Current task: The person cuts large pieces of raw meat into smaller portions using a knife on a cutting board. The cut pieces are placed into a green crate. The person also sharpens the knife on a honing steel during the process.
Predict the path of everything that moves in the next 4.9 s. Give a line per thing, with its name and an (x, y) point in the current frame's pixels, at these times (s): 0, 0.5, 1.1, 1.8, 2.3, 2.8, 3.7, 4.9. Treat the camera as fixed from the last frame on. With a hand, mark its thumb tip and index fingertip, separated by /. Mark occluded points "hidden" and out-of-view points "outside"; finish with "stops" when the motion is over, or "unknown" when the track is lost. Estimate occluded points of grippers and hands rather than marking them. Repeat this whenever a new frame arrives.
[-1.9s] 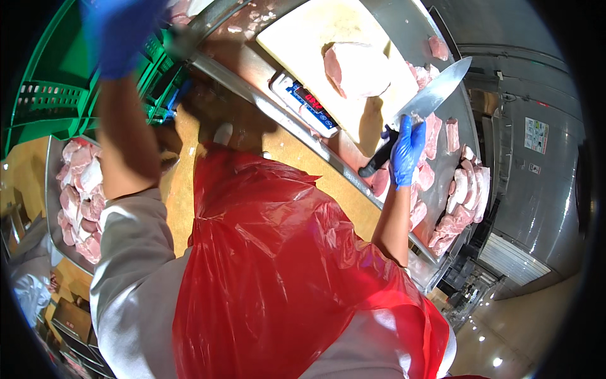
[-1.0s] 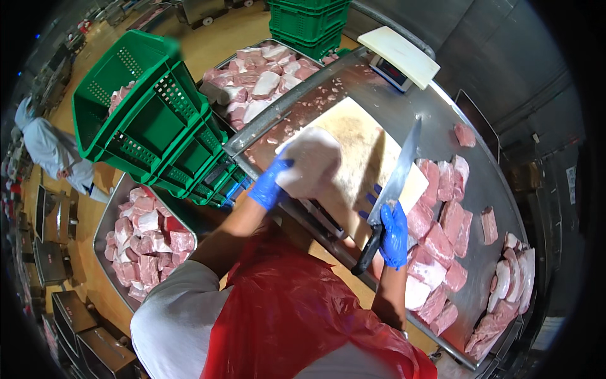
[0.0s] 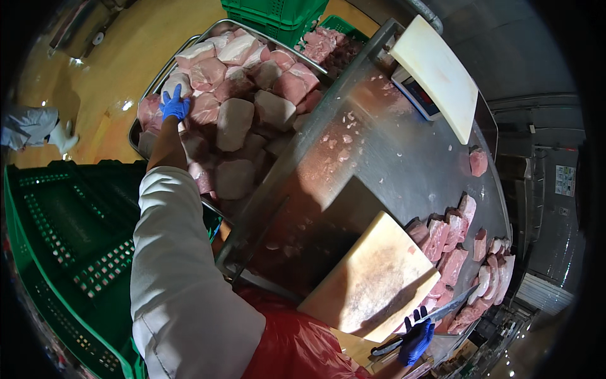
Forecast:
large black-handled knife: (431, 319) (422, 331) (394, 355) (368, 366) (402, 343) (398, 330) (371, 339) (394, 326)
long fat-capped pork loin chunk: (421, 285) (421, 285) (421, 285) (422, 268) (427, 317) (378, 321) stops
left hand: (183, 98)/(174, 83) (317, 75)/(318, 66) (455, 274)/(462, 266) (420, 268)/(433, 254) (419, 304)/(423, 293) (315, 311)/(316, 306) (333, 315)/(336, 313) (312, 344)/(326, 341)
right hand: (429, 323)/(430, 312) (423, 332)/(419, 329) (391, 355)/(386, 353) (366, 366)/(362, 364) (397, 345)/(395, 343) (383, 340)/(385, 337) (365, 358)/(370, 355) (387, 328)/(386, 324)

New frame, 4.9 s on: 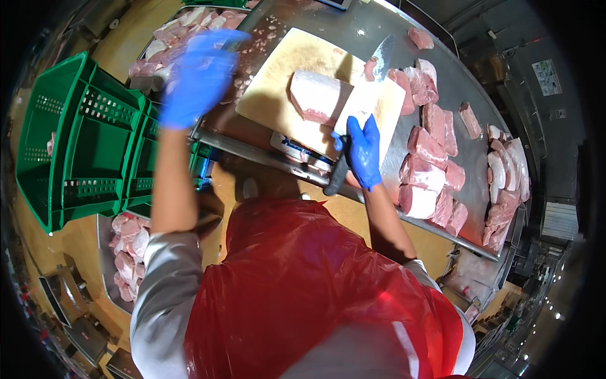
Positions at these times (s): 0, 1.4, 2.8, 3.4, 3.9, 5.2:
large black-handled knife: (358, 114) (346, 133) (341, 177) (371, 138) (402, 123) (332, 109)
thin fatty pork strip: hidden (303, 125) (259, 95) (248, 96) hidden hidden
left hand: (214, 62)/(217, 39) (306, 127)/(304, 110) (269, 98)/(266, 91) (247, 94)/(247, 91) unknown
right hand: (349, 118)/(346, 115) (344, 168)/(351, 159) (356, 213)/(361, 205) (368, 160)/(372, 159) (398, 127)/(395, 124) (337, 141)/(342, 133)

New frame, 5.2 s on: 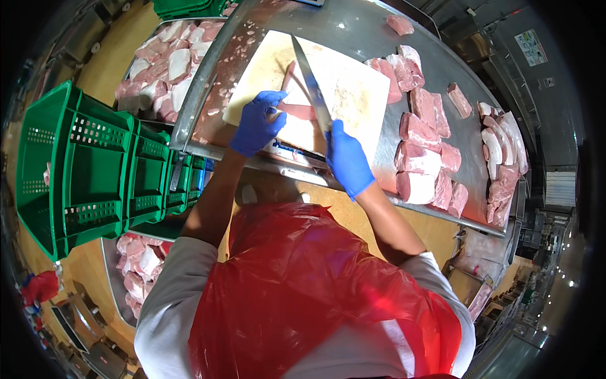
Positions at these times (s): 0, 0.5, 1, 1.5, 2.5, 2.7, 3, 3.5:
large black-handled knife: (320, 106) (326, 144) (309, 111) (337, 118) (374, 120) (337, 90) (287, 75) (373, 143)
long fat-capped pork loin chunk: (305, 92) (305, 92) (305, 92) (305, 92) (310, 66) (305, 65) stops
small pork offcut: hidden hidden hidden hidden hidden (279, 80) (278, 86) (111, 97)
left hand: (283, 110)/(285, 99) (268, 109)/(265, 109) (253, 116)/(253, 112) (39, 157)/(29, 153) (285, 88)/(280, 76) (283, 83)/(278, 81) (277, 94)/(276, 95) (118, 98)/(107, 99)
right hand: (329, 138)/(333, 129) (350, 170)/(350, 156) (339, 135)/(343, 126) (359, 128)/(360, 122) (383, 148)/(385, 145) (352, 120)/(356, 116) (300, 96)/(302, 86) (394, 177)/(395, 168)

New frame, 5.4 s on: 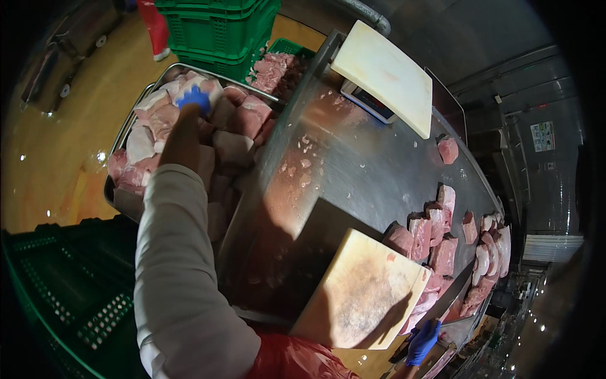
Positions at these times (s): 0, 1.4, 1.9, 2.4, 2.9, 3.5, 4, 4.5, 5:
large black-handled knife: (437, 313) (400, 351) (380, 367) (406, 356) (404, 342) (347, 322) (407, 343) (372, 329) (360, 334)
thick fat-capped pork loin chunk: (413, 327) (413, 327) (412, 313) (412, 364) (373, 355) stops
left hand: (207, 106)/(205, 89) (409, 314)/(418, 302) (401, 311)/(416, 290) (415, 353)/(417, 336) (326, 335)/(330, 331) (336, 328)/(329, 324) (338, 353)/(336, 350) (328, 330)/(331, 334) (326, 339)/(327, 341)
right hand: (429, 322)/(431, 316) (392, 355)/(390, 353) (376, 369)/(372, 368) (400, 359)/(397, 357) (391, 353)/(391, 350) (351, 335)/(357, 329) (407, 358)/(412, 356) (377, 340)/(381, 338) (374, 343)/(375, 337)

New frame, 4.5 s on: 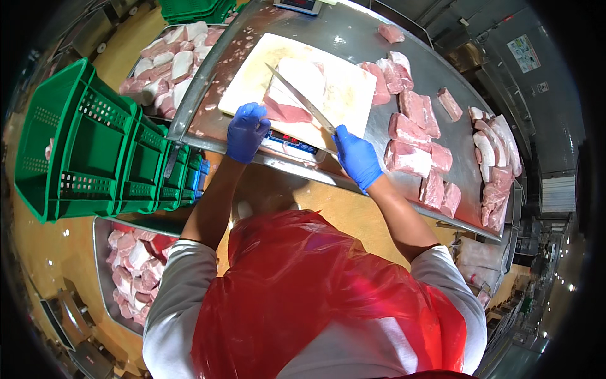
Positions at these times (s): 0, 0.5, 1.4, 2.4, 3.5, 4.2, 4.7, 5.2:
large black-handled knife: (317, 116) (307, 125) (304, 109) (336, 127) (272, 114) (363, 115) (349, 135) (292, 104)
thick fat-capped pork loin chunk: (294, 91) (294, 91) (294, 91) (294, 91) (294, 91) (304, 91) (305, 94) (312, 95)
flat pink pork slice: hidden hidden (292, 118) (323, 107) (157, 111) hidden hidden hidden
left hand: (267, 120)/(265, 111) (266, 129)/(262, 120) (265, 92)/(271, 86) (305, 132)/(272, 98) (146, 120)/(144, 112) (312, 93)/(274, 59) (293, 116)/(286, 91) (289, 118)/(285, 120)
right hand: (336, 142)/(340, 137) (333, 144)/(330, 134) (311, 118)/(307, 110) (356, 154)/(355, 152) (310, 154)/(313, 148) (365, 140)/(364, 145) (356, 161)/(359, 162) (311, 124)/(315, 118)

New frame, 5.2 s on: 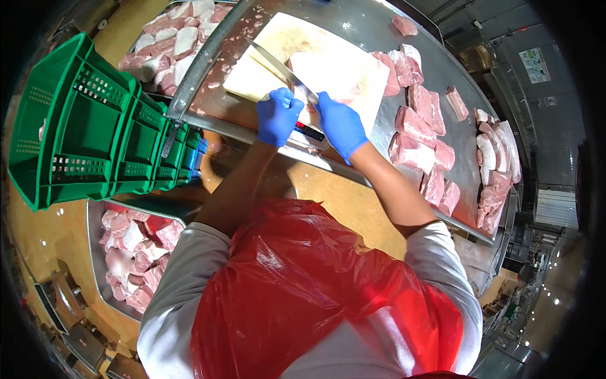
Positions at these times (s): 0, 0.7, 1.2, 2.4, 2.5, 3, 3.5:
large black-handled knife: (301, 87) (299, 86) (349, 135) (394, 148) (394, 146) (382, 131) (387, 139)
small pork fat scrap: hidden hidden (323, 127) (303, 148) (291, 145) (186, 120) (36, 107)
left hand: (296, 101)/(292, 104) (294, 112)/(289, 106) (314, 127)/(308, 108) (301, 153)/(301, 148) (308, 158)/(309, 150) (310, 158)/(309, 157) (52, 124)/(49, 108)
right hand: (320, 110)/(324, 104) (317, 110)/(320, 103) (374, 162)/(377, 155) (389, 172)/(388, 175) (389, 170)/(388, 173) (379, 160)/(380, 160) (384, 158)/(383, 162)

